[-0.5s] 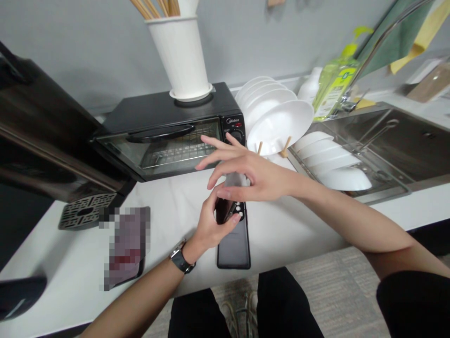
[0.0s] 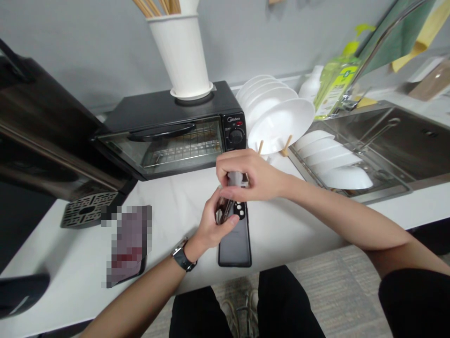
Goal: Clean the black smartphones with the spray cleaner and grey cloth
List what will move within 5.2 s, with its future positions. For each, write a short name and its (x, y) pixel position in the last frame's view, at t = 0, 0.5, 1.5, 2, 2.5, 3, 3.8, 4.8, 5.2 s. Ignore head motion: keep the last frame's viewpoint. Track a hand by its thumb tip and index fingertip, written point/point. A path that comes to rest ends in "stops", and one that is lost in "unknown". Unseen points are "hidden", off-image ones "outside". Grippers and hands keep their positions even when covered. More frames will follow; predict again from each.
black smartphone: (226, 205) (211, 175) (228, 238) (232, 235) (239, 246) (233, 246) (232, 232) (224, 237) (229, 233)
grey cloth: (236, 178) hidden (256, 238) (266, 240) (281, 253) (281, 253) (272, 219) (243, 229) (208, 276)
left hand: (239, 213)/(234, 192) (224, 188)/(215, 177) (230, 256)/(210, 231) (236, 251)/(222, 223) (238, 262)/(227, 230) (223, 253)/(216, 233) (223, 250)/(213, 226) (226, 262)/(198, 226) (214, 261)/(187, 228)
right hand: (215, 197)/(228, 193) (286, 194)/(245, 219) (243, 242)/(241, 221) (250, 227)/(243, 212) (248, 230)/(248, 229) (249, 224)/(249, 225) (259, 206)/(259, 187) (242, 240)/(235, 216) (216, 284)/(204, 255)

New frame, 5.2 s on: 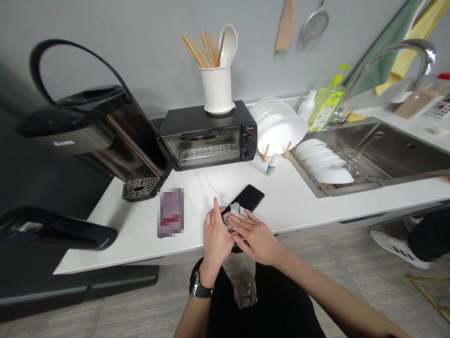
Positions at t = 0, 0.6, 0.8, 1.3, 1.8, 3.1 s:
grey cloth: (235, 215) (234, 208) (253, 202) (237, 212) (233, 200) (237, 213)
right hand: (235, 234)/(226, 216) (225, 234)/(222, 212) (245, 222)/(239, 205) (229, 235)/(225, 215) (225, 218)/(225, 201) (225, 239)/(224, 216)

